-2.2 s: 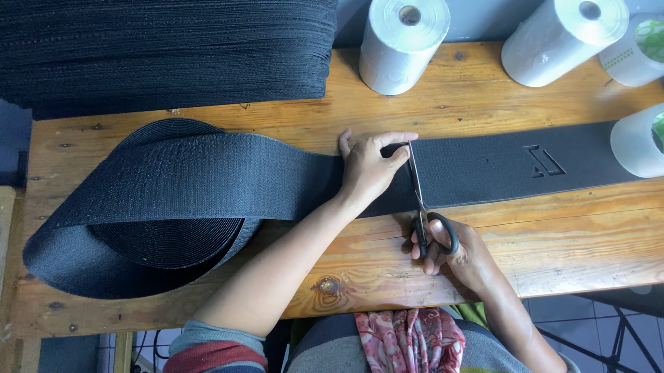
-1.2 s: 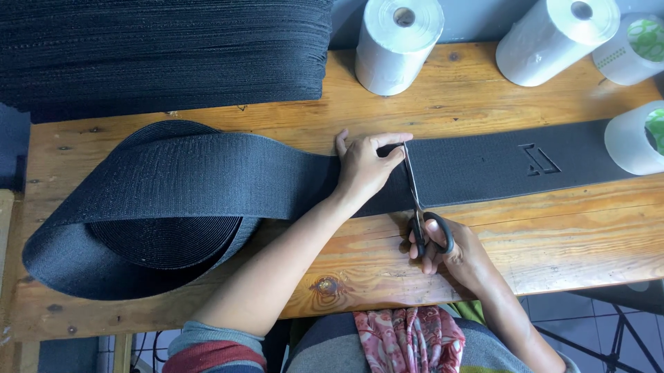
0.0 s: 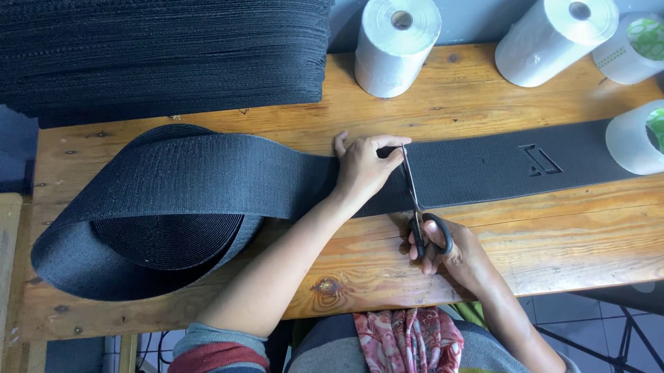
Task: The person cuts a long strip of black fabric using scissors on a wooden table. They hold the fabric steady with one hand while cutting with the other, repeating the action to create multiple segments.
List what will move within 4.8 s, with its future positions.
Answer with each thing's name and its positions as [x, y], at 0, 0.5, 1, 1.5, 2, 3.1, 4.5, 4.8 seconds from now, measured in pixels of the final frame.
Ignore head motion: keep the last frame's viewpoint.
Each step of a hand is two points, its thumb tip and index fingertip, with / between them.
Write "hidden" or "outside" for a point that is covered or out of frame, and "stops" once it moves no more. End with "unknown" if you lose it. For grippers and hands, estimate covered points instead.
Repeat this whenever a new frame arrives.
black-handled scissors: [416, 208] [418, 210] [419, 211] [420, 210] [418, 209] [471, 254] [496, 122] [492, 121]
roll of black fabric strip: [198, 190] [195, 188] [193, 186] [194, 179] [201, 177] [195, 175] stops
left hand: [403, 149]/[409, 139] [401, 144]/[412, 135] [403, 118]/[409, 105] [396, 127]/[382, 134] [414, 123]/[396, 149] [411, 143]/[409, 144] [400, 155]/[403, 141] [400, 153]/[403, 144]
right hand: [420, 218]/[411, 244] [420, 217]/[413, 243] [421, 221]/[417, 247] [420, 221]/[416, 247] [419, 222]/[416, 248] [495, 280]/[478, 290] [460, 149]/[466, 127] [455, 151]/[462, 131]

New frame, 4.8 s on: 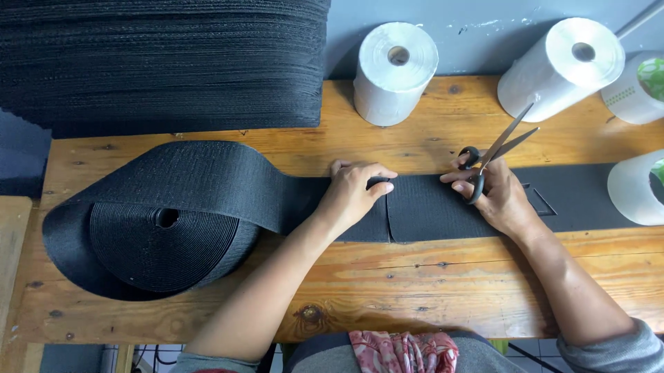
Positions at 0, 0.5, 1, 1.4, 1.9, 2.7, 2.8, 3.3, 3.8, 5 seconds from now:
black-handled scissors: [486, 159] [483, 162] [493, 160] outside [648, 173] [470, 150] [465, 145] stops
right hand: [448, 185]/[456, 165] [449, 185]/[457, 164] [464, 180]/[480, 155] [649, 193]/outside [645, 205]/outside [499, 159]/[497, 137] [496, 158]/[497, 135] [550, 200]/[525, 154] [563, 239]/[515, 178] [534, 211]/[525, 174]

